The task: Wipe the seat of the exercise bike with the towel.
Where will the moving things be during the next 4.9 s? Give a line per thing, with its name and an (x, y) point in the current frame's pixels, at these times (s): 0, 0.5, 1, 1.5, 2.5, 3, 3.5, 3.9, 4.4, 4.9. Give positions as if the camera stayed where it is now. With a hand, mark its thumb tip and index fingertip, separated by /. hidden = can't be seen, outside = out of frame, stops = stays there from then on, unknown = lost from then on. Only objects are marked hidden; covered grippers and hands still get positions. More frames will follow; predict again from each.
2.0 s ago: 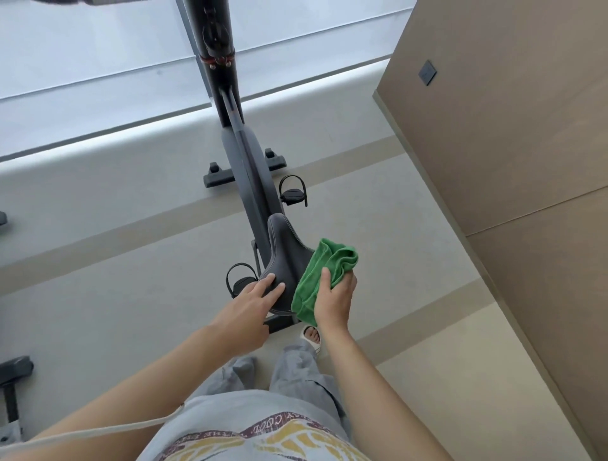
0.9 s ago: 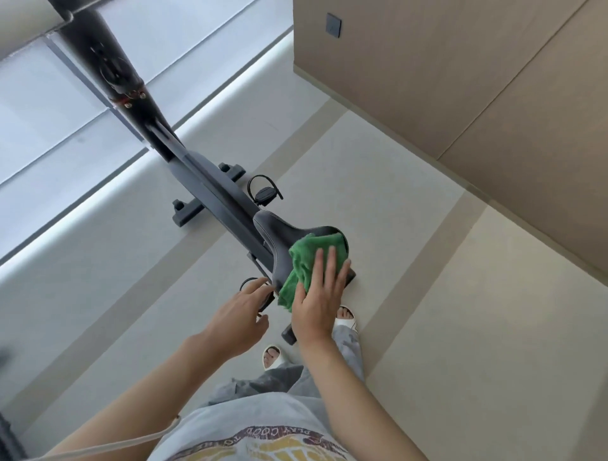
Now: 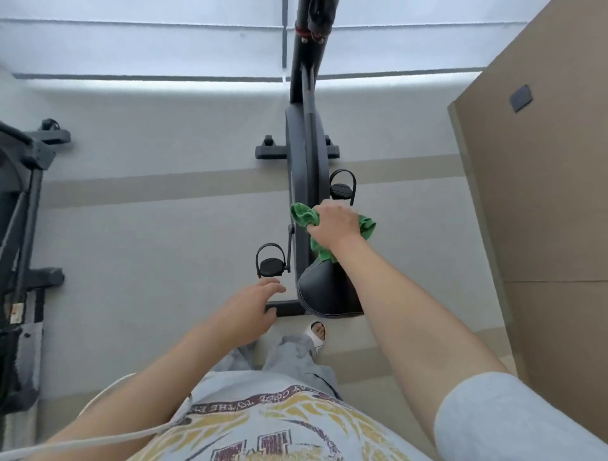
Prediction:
green towel: (321, 230) (314, 282) (334, 273) (322, 250) (339, 224) (355, 263) (342, 284) (253, 295) (199, 232) (119, 134)
left hand: (271, 305)/(285, 288) (261, 294)/(274, 290) (250, 285)/(264, 282) (256, 305)/(269, 302) (312, 329)/(329, 295) (320, 337)/(330, 300) (276, 319)/(290, 297) (197, 303)/(218, 283) (128, 243)/(147, 213) (102, 159)/(87, 130)
right hand: (309, 224)/(316, 224) (300, 317)/(289, 303) (329, 301)/(320, 266) (284, 269)/(302, 266) (335, 232)/(349, 215) (355, 281)/(361, 257) (327, 311)/(338, 281) (260, 316)/(251, 292) (220, 254)/(204, 222) (153, 162)/(129, 122)

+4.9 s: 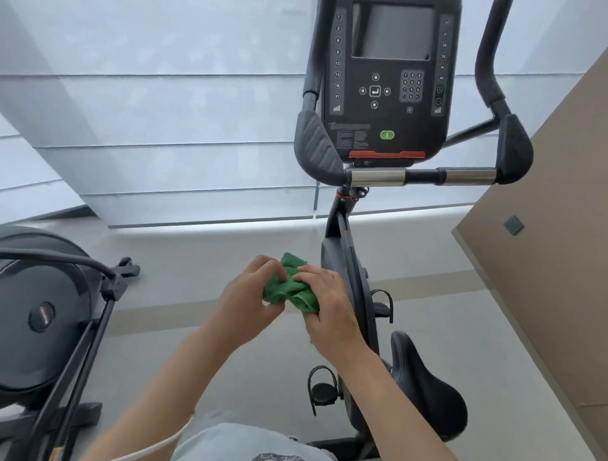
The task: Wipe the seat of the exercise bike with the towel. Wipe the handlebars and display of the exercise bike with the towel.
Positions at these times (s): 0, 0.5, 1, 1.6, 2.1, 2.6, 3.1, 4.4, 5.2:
green towel: (293, 284) (278, 205) (314, 143) (305, 149) (316, 134) (306, 159) (303, 168) (318, 151) (306, 100)
left hand: (281, 300)/(283, 284) (258, 218)/(263, 201) (262, 152)/(269, 129) (263, 151)/(271, 132) (260, 146)/(268, 125) (253, 161)/(261, 143) (260, 171)/(268, 155) (302, 163)/(308, 116) (266, 144)/(270, 127)
right hand: (306, 300)/(297, 276) (281, 226)/(284, 198) (316, 166)/(323, 128) (287, 153)/(302, 123) (292, 126)/(306, 91) (300, 176)/(309, 136) (299, 174)/(311, 145) (316, 148)/(326, 126) (289, 99)/(320, 74)

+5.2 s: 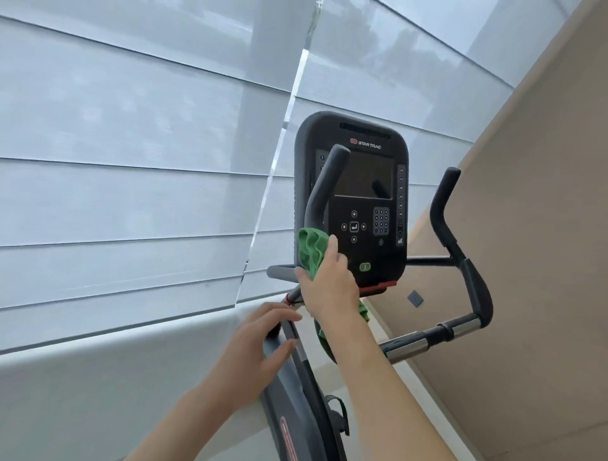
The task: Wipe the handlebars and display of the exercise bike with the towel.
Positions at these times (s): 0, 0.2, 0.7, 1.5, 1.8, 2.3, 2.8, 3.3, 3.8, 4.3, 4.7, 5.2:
green towel: (320, 262) (321, 261) (331, 262) (351, 265) (307, 271) (316, 278) (316, 281) (322, 281) (312, 263) (337, 235) (353, 161) (337, 186)
left hand: (291, 340)/(302, 321) (282, 330)/(297, 318) (308, 331)/(321, 312) (305, 346)/(330, 314) (307, 349)/(332, 314) (319, 359)/(338, 327) (330, 341)/(345, 329) (331, 344)/(346, 327) (331, 346)/(347, 330) (304, 326)/(331, 325) (328, 284)/(344, 287) (324, 237)/(338, 238)
right hand: (301, 262)/(334, 234) (298, 264)/(339, 230) (307, 247)/(313, 241) (339, 257)/(339, 231) (315, 288)/(289, 251) (317, 280)/(292, 290) (302, 266)/(294, 271) (321, 264)/(306, 269) (310, 256)/(301, 253) (355, 242)/(338, 206) (366, 180)/(361, 132) (312, 171)/(328, 139)

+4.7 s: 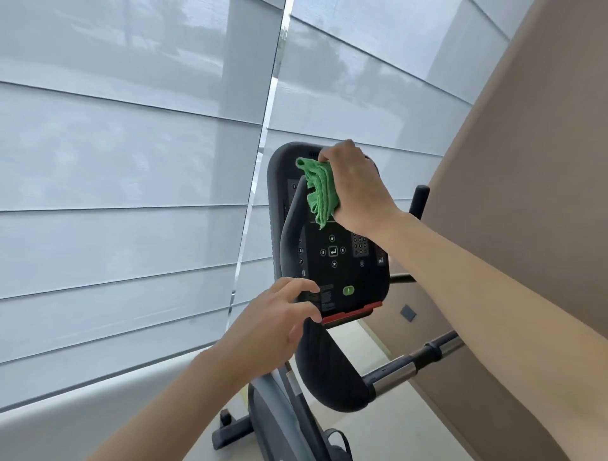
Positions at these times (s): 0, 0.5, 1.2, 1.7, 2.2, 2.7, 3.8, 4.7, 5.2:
green towel: (319, 191) (308, 215) (301, 202) (304, 206) (293, 211) (290, 201) (292, 265) (308, 269) (303, 229)
left hand: (304, 319)/(321, 320) (298, 269)/(313, 269) (286, 234)/(296, 227) (281, 240)/(288, 226) (284, 240)/(289, 227) (283, 238)/(288, 227) (255, 268)/(264, 266) (252, 236)/(263, 234) (296, 211)/(317, 176)
right hand: (334, 208)/(323, 164) (281, 203)/(295, 170) (294, 176)/(298, 175) (285, 184)/(294, 182) (291, 178)/(295, 172) (297, 172)/(299, 168) (299, 272)/(278, 247) (311, 268)/(292, 258) (304, 208)/(306, 180)

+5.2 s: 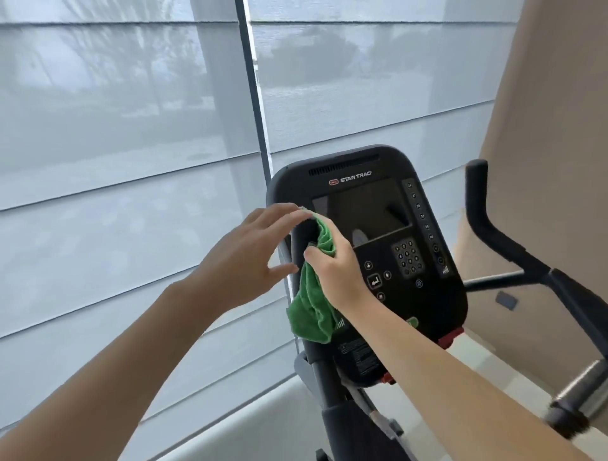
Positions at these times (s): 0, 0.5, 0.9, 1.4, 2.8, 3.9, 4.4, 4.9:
green towel: (314, 285) (310, 334) (319, 280) (338, 366) (321, 350) (302, 358) (324, 409) outside
left hand: (297, 266)/(309, 212) (297, 263)/(317, 214) (300, 259)/(314, 214) (297, 260)/(313, 213) (294, 259)/(313, 214) (293, 277)/(312, 237) (335, 341)/(349, 343) (415, 426)/(417, 432)
right hand: (308, 256)/(300, 218) (304, 307)/(317, 276) (310, 249)/(311, 217) (334, 333)/(334, 321) (319, 317)/(313, 303) (303, 386)/(290, 334) (320, 433)/(314, 372) outside

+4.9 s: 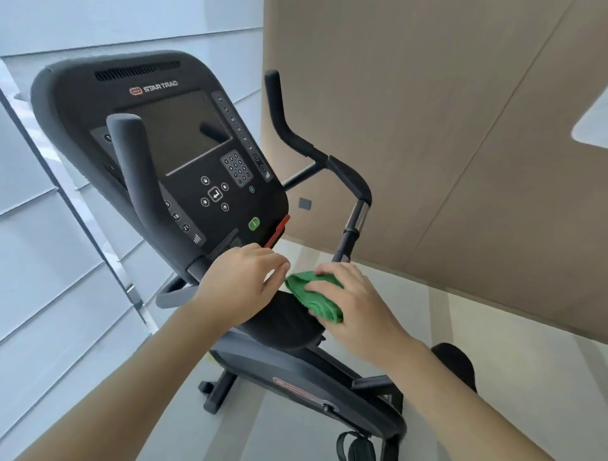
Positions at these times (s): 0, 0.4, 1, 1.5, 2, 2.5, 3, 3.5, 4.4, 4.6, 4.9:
green towel: (314, 294) (322, 268) (348, 215) (324, 279) (335, 253) (343, 235) (341, 253) (325, 292) (324, 302) (337, 264) (344, 252)
left hand: (285, 263)/(286, 272) (309, 275)/(291, 297) (310, 272)/(294, 290) (287, 270)/(296, 290) (298, 272)/(296, 296) (288, 276)/(293, 297) (290, 274)/(293, 295) (291, 275)/(293, 298) (290, 272)/(293, 294) (291, 274)/(297, 294) (326, 268)/(324, 288)
right hand: (316, 310)/(309, 284) (322, 261)/(318, 262) (345, 201)/(347, 210) (319, 270)/(323, 279) (337, 247)/(328, 246) (342, 226)/(340, 228) (341, 256)/(334, 251) (336, 284)/(310, 279) (320, 296)/(307, 287) (335, 264)/(325, 252) (350, 255)/(341, 249)

